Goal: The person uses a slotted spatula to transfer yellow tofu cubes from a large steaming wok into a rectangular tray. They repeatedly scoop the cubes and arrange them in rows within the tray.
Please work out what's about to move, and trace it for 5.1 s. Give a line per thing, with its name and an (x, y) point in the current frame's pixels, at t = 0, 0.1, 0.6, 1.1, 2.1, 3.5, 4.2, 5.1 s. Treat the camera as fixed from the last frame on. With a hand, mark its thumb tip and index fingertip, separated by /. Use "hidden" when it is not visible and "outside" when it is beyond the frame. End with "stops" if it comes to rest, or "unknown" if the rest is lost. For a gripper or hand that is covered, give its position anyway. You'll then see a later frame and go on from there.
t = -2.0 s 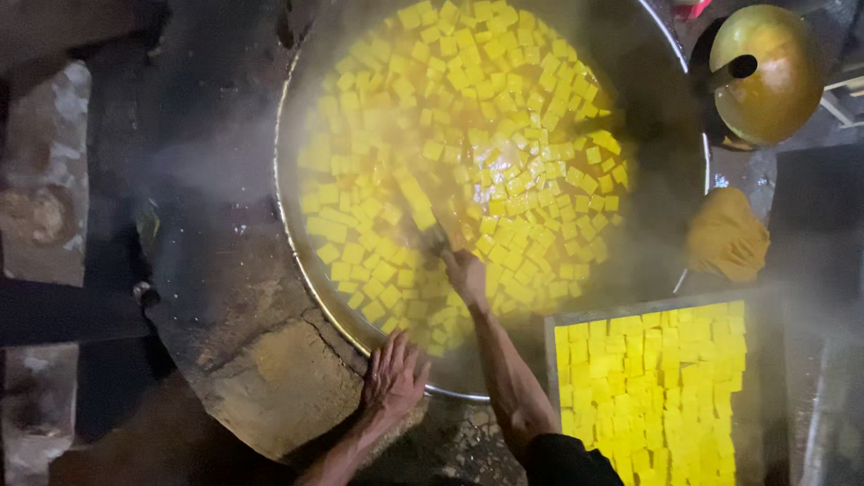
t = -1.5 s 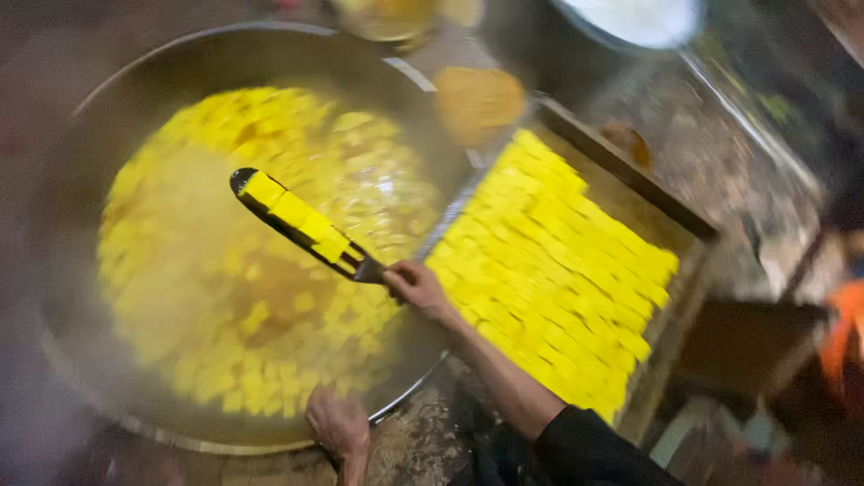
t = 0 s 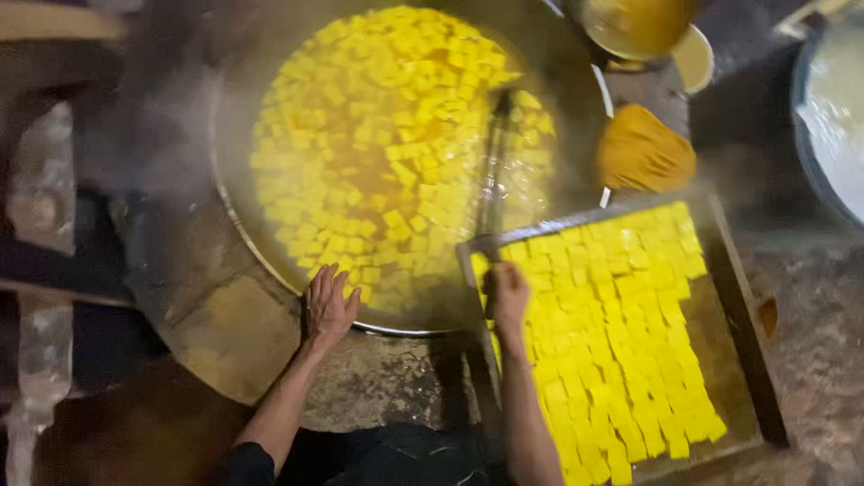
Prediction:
black slotted spatula: (494, 182) (423, 206) (419, 239) (399, 213) (408, 248) (394, 136) (673, 368) (689, 389)
scoop of yellow tofu cubes: hidden hidden hidden (393, 173) (409, 242) (394, 108) (666, 332) (670, 357)
left hand: (360, 288)/(346, 270) (356, 296)/(343, 276) (370, 314)/(356, 298) (373, 317)/(358, 304) (368, 317)/(356, 304) (347, 319)/(340, 305) (507, 354)/(510, 328) (516, 365)/(519, 340)
right hand: (499, 263)/(492, 270) (447, 264)/(444, 278) (425, 269)/(425, 284) (406, 248)/(409, 258) (423, 287)/(436, 292) (404, 185)/(404, 191) (678, 430)/(677, 429) (695, 452)/(711, 454)

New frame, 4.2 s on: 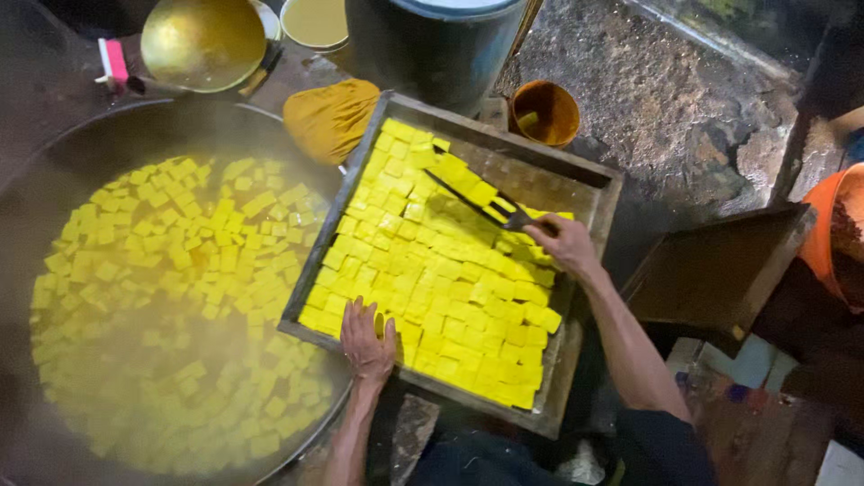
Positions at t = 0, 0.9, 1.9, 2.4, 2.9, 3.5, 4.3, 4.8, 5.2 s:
black slotted spatula: (486, 198) (518, 195) (277, 336) (243, 334) (265, 328) (250, 312) (229, 338) (150, 324) (432, 234)
scoop of yellow tofu cubes: (466, 181) (486, 192) hidden hidden hidden hidden hidden hidden hidden
scoop of yellow tofu cubes: hidden hidden hidden (215, 320) (255, 321) (228, 307) (204, 340) (93, 309) (392, 211)
left hand: (390, 320)/(371, 303) (404, 318)/(383, 303) (302, 407)/(278, 408) (312, 411)/(294, 410) (310, 412)/(294, 411) (314, 413)/(302, 413) (303, 414)/(290, 415) (291, 430)/(277, 426) (280, 434)/(267, 436)
right hand: (528, 229)/(534, 227) (564, 225)/(572, 214) (293, 346)/(314, 338) (282, 351)/(292, 352) (288, 341)/(309, 345) (280, 330)/(295, 329) (252, 343)/(268, 331) (220, 337)/(228, 329) (485, 267)/(493, 260)

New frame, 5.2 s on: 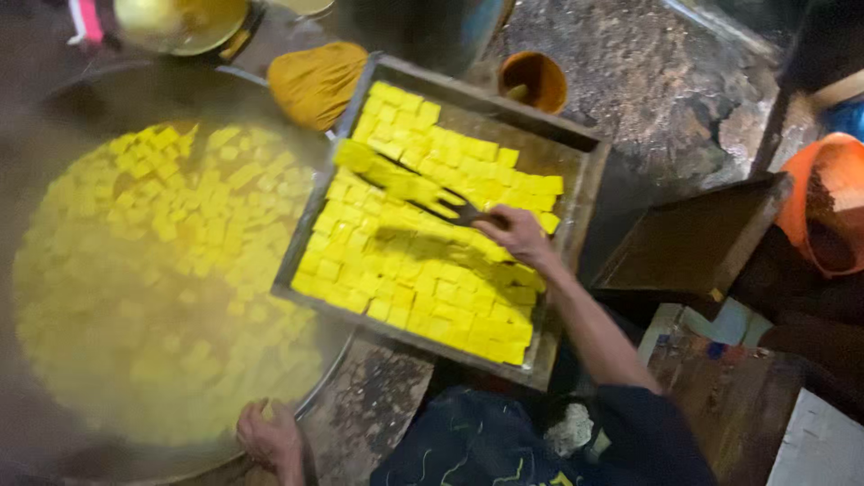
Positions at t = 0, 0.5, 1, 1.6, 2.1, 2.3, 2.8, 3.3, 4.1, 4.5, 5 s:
black slotted spatula: (425, 196) (576, 173) (622, 173) (643, 297) (624, 304) (625, 305) (629, 300) (515, 178) (279, 285) (257, 276) (215, 262)
scoop of yellow tofu cubes: (385, 173) (543, 163) (544, 175) (541, 174) (544, 164) (544, 167) (539, 172) hidden hidden hidden hidden
left hand: (278, 399)/(264, 401) (335, 325)/(323, 320) (534, 185)/(532, 167) (544, 205)/(562, 170) (535, 157)/(538, 130) (529, 160)/(536, 130) (519, 187)/(516, 168) (300, 327)/(281, 328) (288, 373)/(267, 377) (301, 375)/(288, 380) (304, 373)/(291, 378)
right hand: (479, 227)/(486, 221) (625, 200)/(640, 194) (650, 230)/(655, 226) (650, 340)/(644, 345) (634, 346)/(630, 352) (635, 346)/(628, 353) (638, 344)/(630, 350) (543, 246)/(542, 252) (310, 303)/(335, 302) (273, 290)/(298, 293) (253, 288)/(267, 290)

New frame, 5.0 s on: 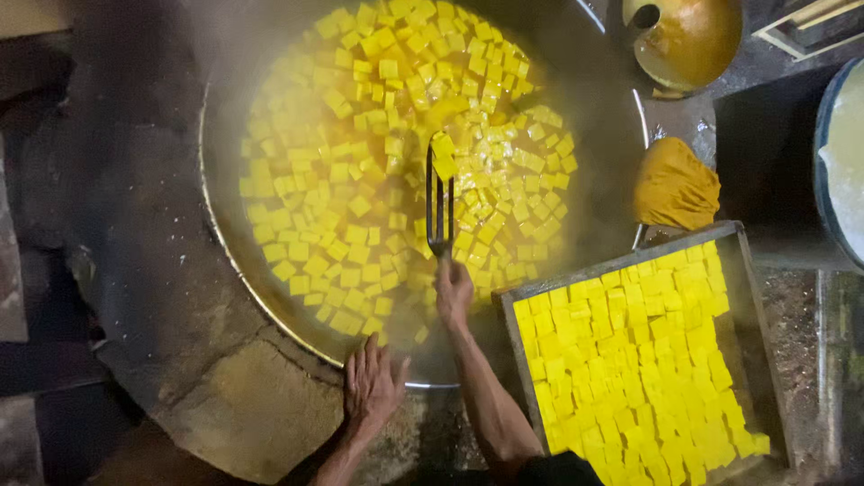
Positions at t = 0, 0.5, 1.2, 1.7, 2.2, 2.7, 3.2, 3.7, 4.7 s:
black slotted spatula: (440, 205) (413, 280) (437, 207) (696, 369) (708, 395) (720, 430) (450, 250) (406, 268) (401, 257)
scoop of yellow tofu cubes: (443, 155) (412, 285) (463, 194) (766, 395) (806, 456) (806, 456) hidden hidden hidden
left hand: (403, 361)/(383, 344) (406, 358)/(386, 342) (386, 366)/(375, 348) (368, 334)/(361, 325) (605, 312)/(613, 301) (639, 370)/(655, 354) (372, 342)/(357, 321) (382, 355)/(360, 337) (382, 355)/(362, 338)
right hand: (443, 259)/(441, 264) (431, 314)/(438, 320) (447, 276)/(438, 277) (693, 435)/(700, 433) (699, 446)/(712, 434) (713, 485)/(725, 477) (471, 322)/(461, 328) (412, 292)/(412, 315) (420, 292)/(424, 304)

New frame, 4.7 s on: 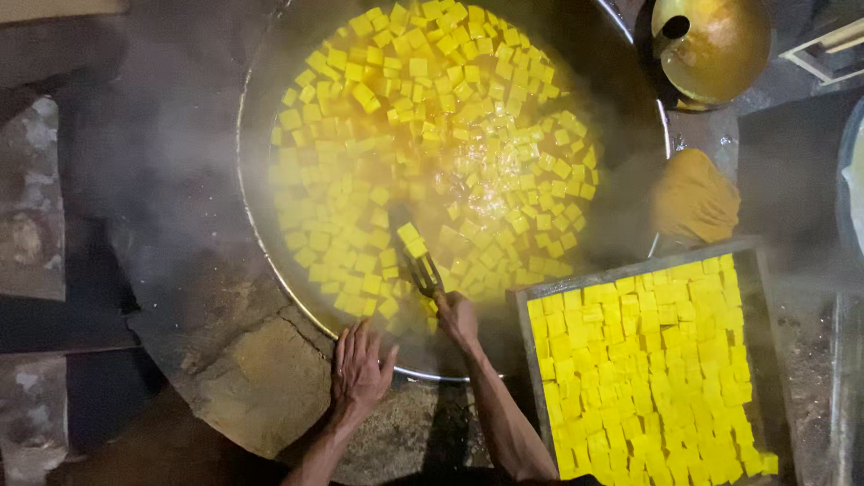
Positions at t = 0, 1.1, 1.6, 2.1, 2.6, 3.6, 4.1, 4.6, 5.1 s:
black slotted spatula: (417, 254) (693, 417) (751, 459) outside (728, 482) (572, 418) outside outside outside
scoop of yellow tofu cubes: (412, 240) (708, 391) (732, 431) (742, 445) hidden hidden hidden hidden hidden
left hand: (394, 348)/(375, 331) (373, 353)/(366, 339) (512, 390)/(516, 376) (545, 453)/(544, 440) (504, 442)/(500, 427) (540, 467)/(532, 442) outside outside outside
right hand: (434, 290)/(437, 302) outside/(691, 483) outside outside outside outside outside unknown

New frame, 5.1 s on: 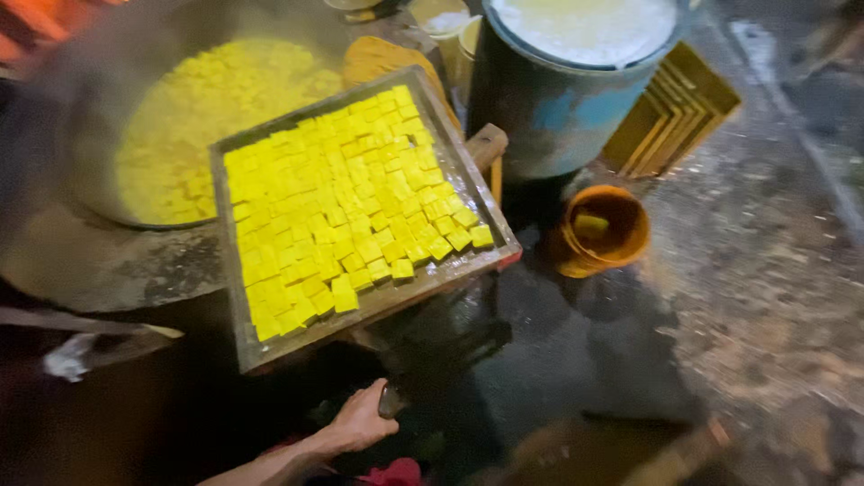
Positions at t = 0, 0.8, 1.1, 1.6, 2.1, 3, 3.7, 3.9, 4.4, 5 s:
black slotted spatula: (432, 371) (575, 159) (455, 55) (335, 79) (354, 82) (275, 196) (300, 227) (245, 187) (284, 194) (278, 200)
wooden tray with woven bottom: hidden outside (660, 334) (366, 245) (373, 235) (342, 187) stops
left hand: (395, 422)/(390, 390) (577, 238)/(576, 231) (441, 118)/(462, 128) (329, 131)/(332, 137) (326, 132)/(336, 131) (275, 249)/(290, 251) (222, 169)/(209, 156) (196, 184)/(193, 178) (261, 153)/(264, 156) (250, 150)/(258, 154)

